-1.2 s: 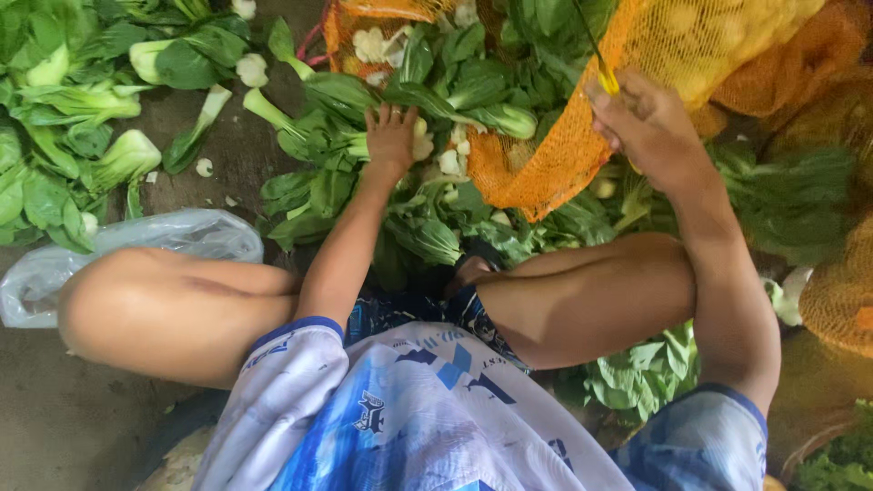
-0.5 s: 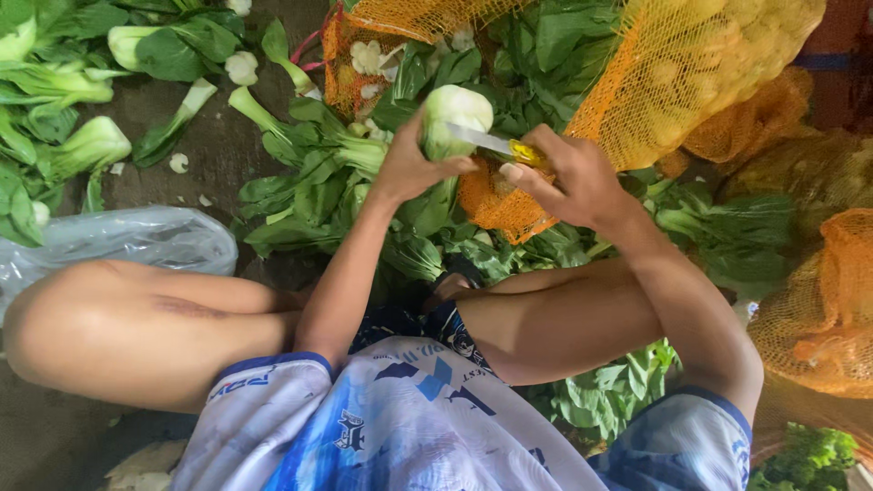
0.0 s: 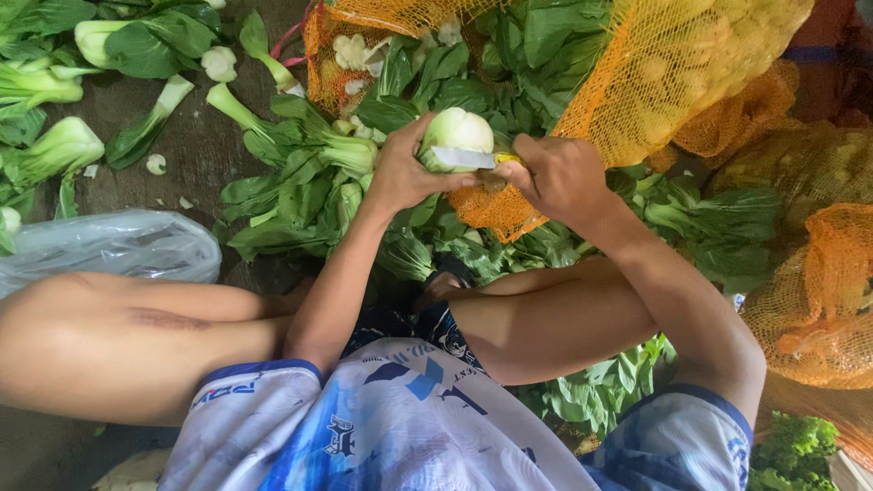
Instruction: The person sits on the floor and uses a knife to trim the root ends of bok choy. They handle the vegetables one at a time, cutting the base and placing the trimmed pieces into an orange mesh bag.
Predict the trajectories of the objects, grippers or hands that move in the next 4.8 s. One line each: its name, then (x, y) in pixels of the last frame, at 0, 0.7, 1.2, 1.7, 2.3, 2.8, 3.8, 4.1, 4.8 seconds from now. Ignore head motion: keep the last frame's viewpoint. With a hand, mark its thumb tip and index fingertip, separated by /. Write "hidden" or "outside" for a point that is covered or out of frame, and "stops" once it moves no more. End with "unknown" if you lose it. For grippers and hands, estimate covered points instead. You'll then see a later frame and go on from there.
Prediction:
yellow-handled knife: (484, 160) (515, 156) (518, 154) (552, 98) (593, 46) (502, 129) (549, 107) (510, 90) (508, 57)
large bok choy: (454, 140) (461, 165) (466, 181) (466, 165) (547, 162) (496, 170) (532, 152) (493, 161) (504, 134)
medium bok choy: (334, 150) (334, 150) (334, 150) (334, 150) (348, 149) (410, 116) (432, 137) (444, 137) (448, 154)
left hand: (474, 183)/(459, 126) (466, 207)/(464, 137) (467, 226)/(477, 183) (473, 171)/(466, 109) (372, 186)/(357, 116) (441, 147)/(413, 92) (435, 136)/(440, 93) (438, 116)/(442, 86) (453, 98)/(446, 66)
right hand: (495, 167)/(530, 164) (533, 159)/(548, 165) (519, 171)/(546, 160) (519, 177)/(535, 143) (591, 140)/(553, 94) (485, 201)/(502, 134) (516, 188)/(527, 125) (501, 187)/(493, 123) (509, 141)/(492, 100)

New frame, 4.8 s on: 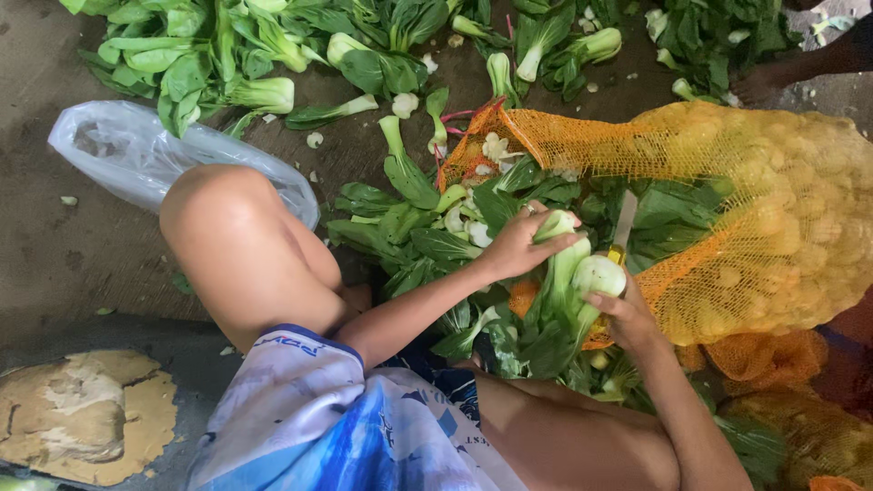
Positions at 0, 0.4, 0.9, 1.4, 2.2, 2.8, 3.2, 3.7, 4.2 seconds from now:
yellow-handled knife: (621, 239) (634, 237) (594, 282) (708, 319) (610, 305) (573, 310) (569, 319) (615, 294) (622, 261)
large bok choy: (589, 289) (598, 290) (511, 345) hidden hidden hidden hidden hidden hidden
medium bok choy: (559, 284) (566, 274) (508, 303) hidden hidden hidden hidden hidden hidden
small bok choy: (567, 284) (567, 284) (567, 284) (567, 284) (558, 286) (549, 288) (554, 301) (557, 293) (597, 321)
left hand: (573, 245)/(577, 222) (557, 230)/(540, 213) (523, 291)/(531, 296) unknown
right hand: (593, 297)/(590, 260) (610, 297)/(599, 258) (583, 288)/(579, 295) (698, 326)/(683, 314) (615, 324)/(618, 325) (582, 323)/(603, 326) (578, 331)/(604, 333) (617, 311)/(616, 317) (598, 297)/(593, 288)

